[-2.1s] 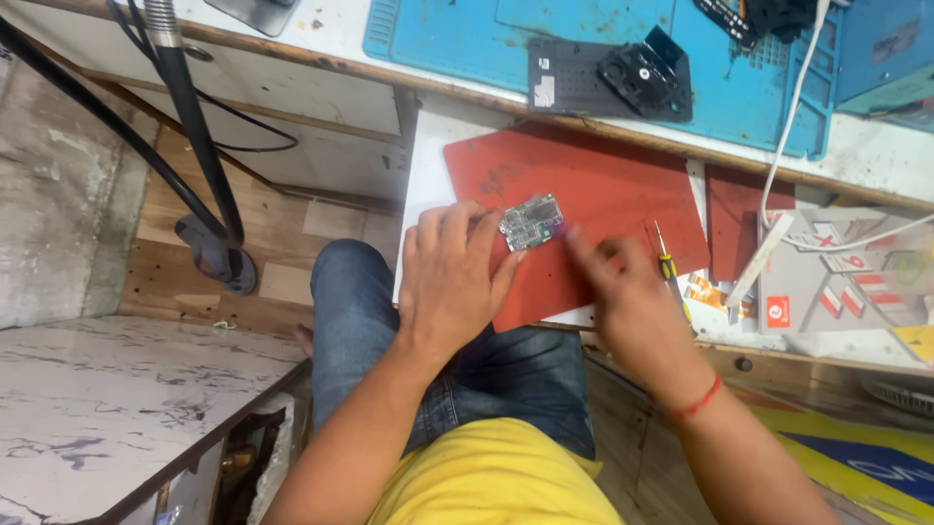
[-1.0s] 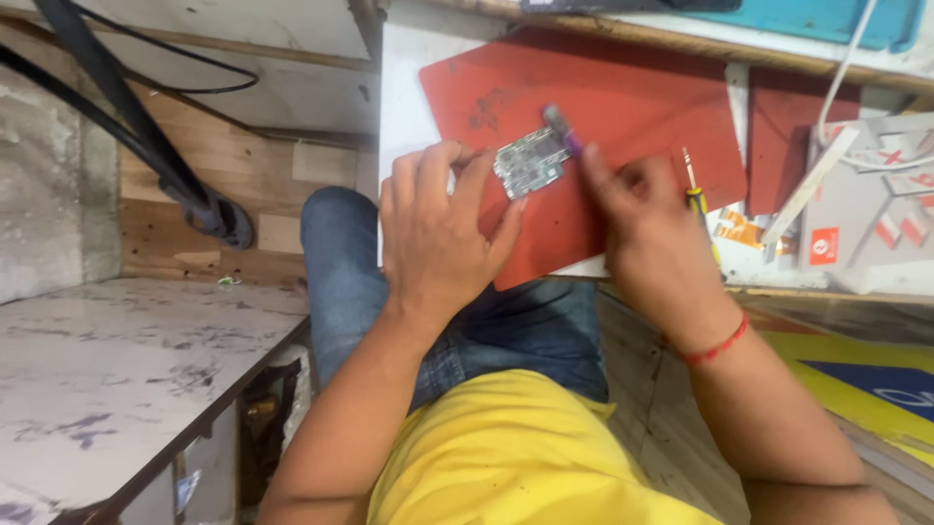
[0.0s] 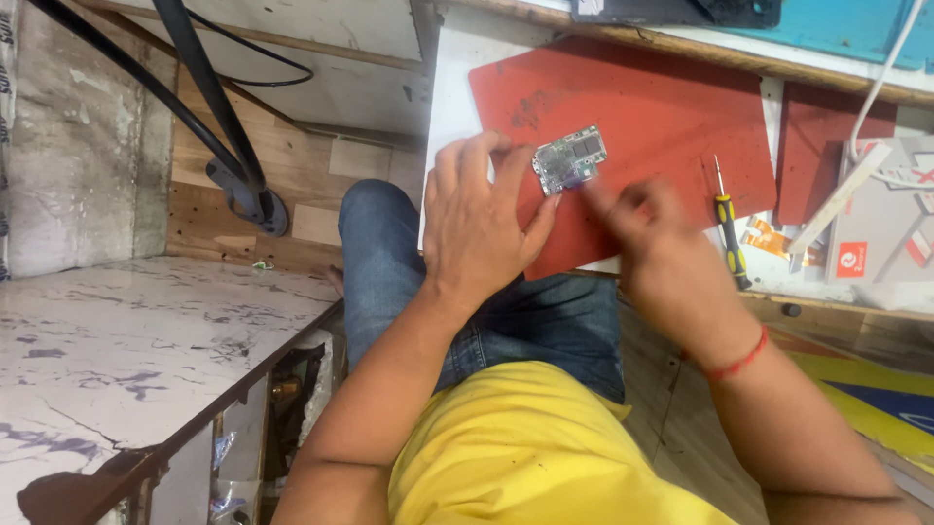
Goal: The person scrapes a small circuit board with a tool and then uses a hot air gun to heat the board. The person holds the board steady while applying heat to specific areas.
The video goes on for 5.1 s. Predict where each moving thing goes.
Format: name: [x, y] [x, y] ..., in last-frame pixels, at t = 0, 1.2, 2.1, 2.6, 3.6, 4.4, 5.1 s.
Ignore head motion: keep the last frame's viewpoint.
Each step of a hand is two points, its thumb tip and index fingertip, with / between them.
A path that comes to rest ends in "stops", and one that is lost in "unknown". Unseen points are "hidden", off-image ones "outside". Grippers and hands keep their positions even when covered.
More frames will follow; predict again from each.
purple toothbrush: [579, 181] [563, 189] [567, 203] [551, 220] [565, 212] [590, 166] [596, 170]
small circuit board: [569, 159] [562, 170] [558, 179] [558, 194] [565, 182] [559, 180] [558, 178]
left hand: [549, 203]/[526, 150] [546, 209]/[524, 150] [548, 225]/[522, 164] [541, 231]/[519, 174] [550, 219]/[521, 170] [547, 217]/[519, 171] [544, 213]/[518, 168]
right hand: [639, 244]/[596, 190] [616, 254]/[576, 194] [617, 276]/[578, 207] [609, 275]/[571, 221] [618, 269]/[577, 212] [626, 238]/[594, 185] [640, 257]/[610, 182]

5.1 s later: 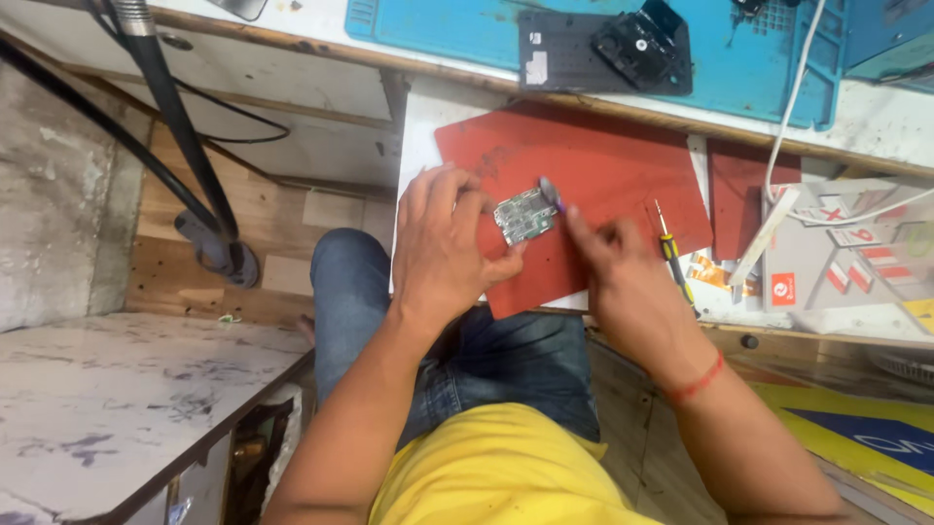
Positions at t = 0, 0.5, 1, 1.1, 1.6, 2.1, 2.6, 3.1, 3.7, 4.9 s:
purple toothbrush: [559, 206] [552, 210] [526, 247] [544, 203] [569, 199] [543, 213] [516, 236] [535, 207] [527, 237] [527, 217]
small circuit board: [525, 214] [528, 209] [532, 213] [533, 204] [528, 214] [523, 204] [524, 206] [524, 197] [519, 210] [530, 188]
left hand: [516, 246]/[489, 207] [515, 244]/[491, 205] [515, 244]/[491, 199] [518, 247]/[494, 199] [516, 242]/[493, 201] [516, 243]/[491, 201] [513, 241]/[487, 203] [511, 244]/[484, 206] [508, 243]/[486, 209] [515, 226]/[491, 191]
right hand: [605, 281]/[572, 215] [587, 267]/[559, 218] [583, 284]/[536, 231] [583, 268]/[552, 214] [599, 252]/[580, 201] [591, 266]/[554, 217] [571, 271]/[527, 221] [589, 261]/[553, 214] [575, 278]/[537, 225] [581, 259]/[538, 216]

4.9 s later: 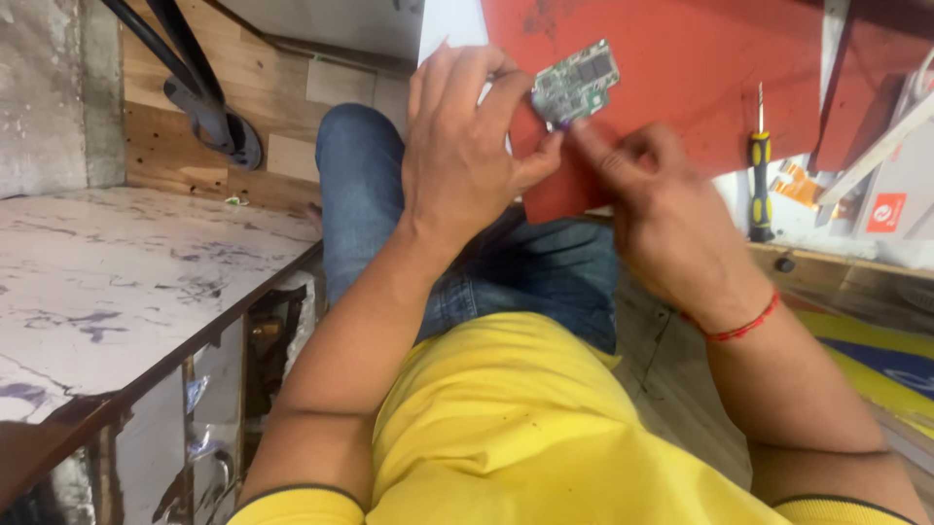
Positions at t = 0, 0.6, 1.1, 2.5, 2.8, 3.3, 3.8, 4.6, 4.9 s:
purple toothbrush: [565, 124] [592, 105] [558, 114] [557, 117] [593, 60] [588, 61] [579, 111] [621, 90] [617, 68]
small circuit board: [575, 83] [559, 96] [564, 90] [566, 81] [557, 87] [549, 92] [559, 82] [618, 83] [581, 100]
left hand: [548, 135]/[523, 84] [539, 142]/[516, 92] [542, 135]/[515, 89] [538, 134]/[511, 82] [538, 138]/[511, 89] [539, 142]/[509, 84] [543, 143]/[512, 71] [598, 143]/[576, 41] [579, 147]/[537, 84]
right hand: [624, 184]/[578, 124] [647, 174]/[606, 107] [627, 179]/[575, 111] [621, 172]/[575, 119] [641, 143]/[607, 71] [636, 148]/[601, 74] [633, 191]/[590, 109] [655, 134]/[626, 88] [663, 134]/[621, 82]

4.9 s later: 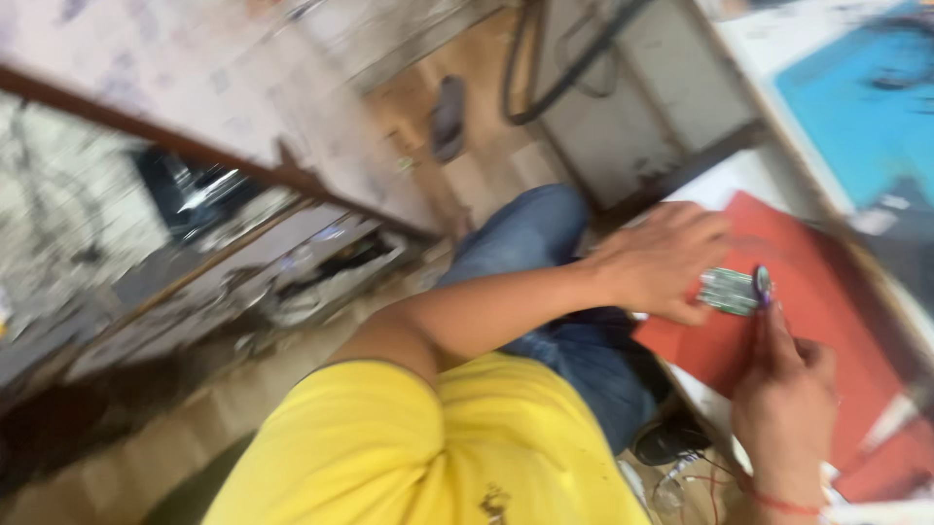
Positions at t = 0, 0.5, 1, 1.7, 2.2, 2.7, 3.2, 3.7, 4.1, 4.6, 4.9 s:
purple toothbrush: [766, 298] [722, 295] [722, 305] [723, 303] [693, 282] [675, 265] [691, 298] [662, 290] [697, 292] [665, 293] [675, 294]
small circuit board: [730, 292] [698, 292] [700, 282] [699, 283] [701, 277] [701, 277] [701, 277] [693, 281] stops
left hand: [702, 315]/[715, 258] [667, 305]/[688, 258] [659, 299]/[685, 253] [661, 290]/[690, 259] [624, 292]/[658, 239] [641, 322]/[686, 262] [657, 313]/[706, 255] [648, 282]/[685, 251] [643, 285]/[672, 245] stops
right hand: [755, 361]/[760, 308] [727, 368]/[722, 306] [686, 369]/[720, 316] [682, 366]/[722, 314] [669, 357]/[701, 302] [646, 327]/[676, 280] [665, 357]/[703, 311] [661, 357]/[679, 303] [671, 356]/[701, 299] [650, 364]/[674, 309] [659, 356]/[684, 299]

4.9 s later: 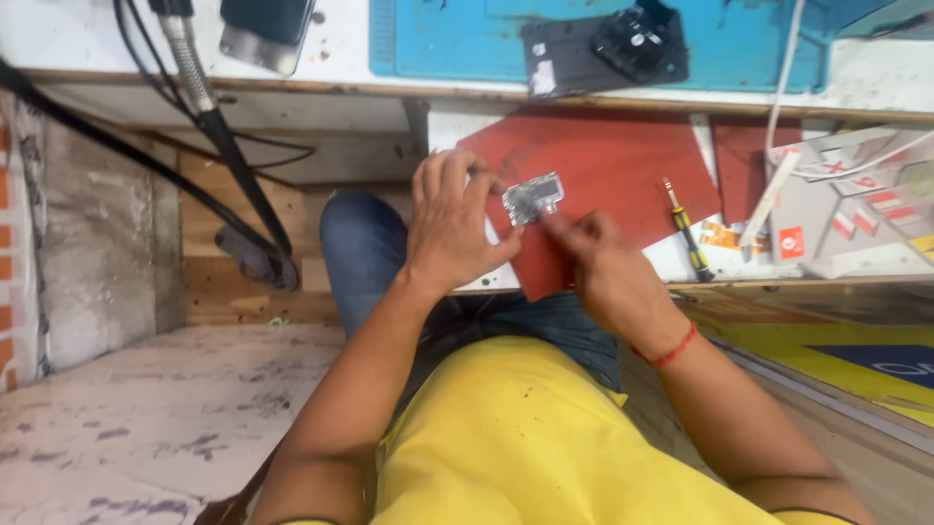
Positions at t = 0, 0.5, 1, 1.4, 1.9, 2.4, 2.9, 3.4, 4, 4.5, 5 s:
purple toothbrush: [539, 213] [536, 208] [550, 197] [526, 216] [542, 191] [557, 174] [552, 184] [561, 172] [529, 210] [527, 215] [533, 210]
right hand: [582, 257]/[546, 209] [571, 260]/[537, 204] [583, 252]/[544, 203] [579, 252]/[539, 204] [576, 238]/[544, 190] [590, 254]/[559, 199] [578, 246]/[554, 194] [585, 248]/[557, 201] [583, 250]/[546, 199] [575, 252]/[541, 204] [584, 252]/[543, 199]

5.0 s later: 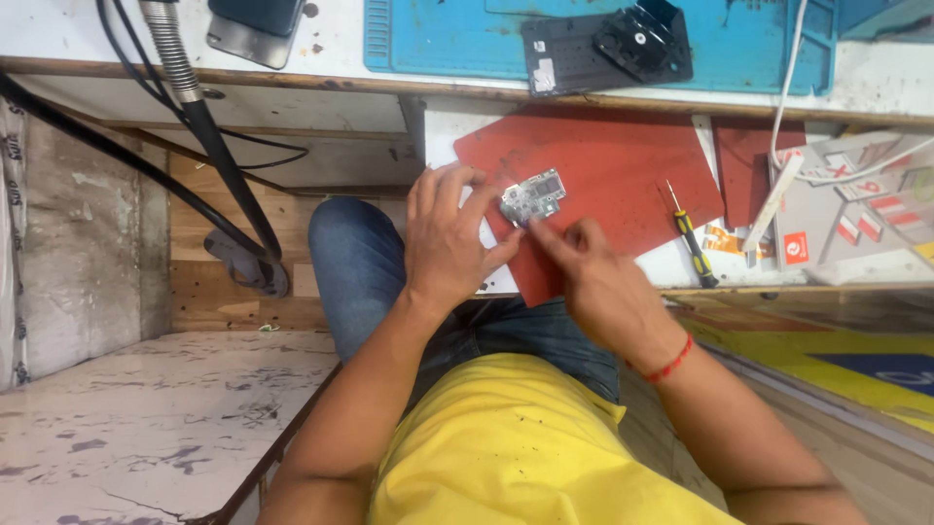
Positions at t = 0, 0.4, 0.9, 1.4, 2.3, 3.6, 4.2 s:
purple toothbrush: [527, 220] [533, 215] [528, 233] [531, 235] [541, 234] [566, 231] [542, 224]
right hand: [580, 264]/[537, 209] [587, 251]/[553, 206] [578, 276]/[540, 233] [577, 270]/[543, 215] [588, 275]/[558, 221] [586, 272]/[566, 226] [595, 264]/[561, 218]

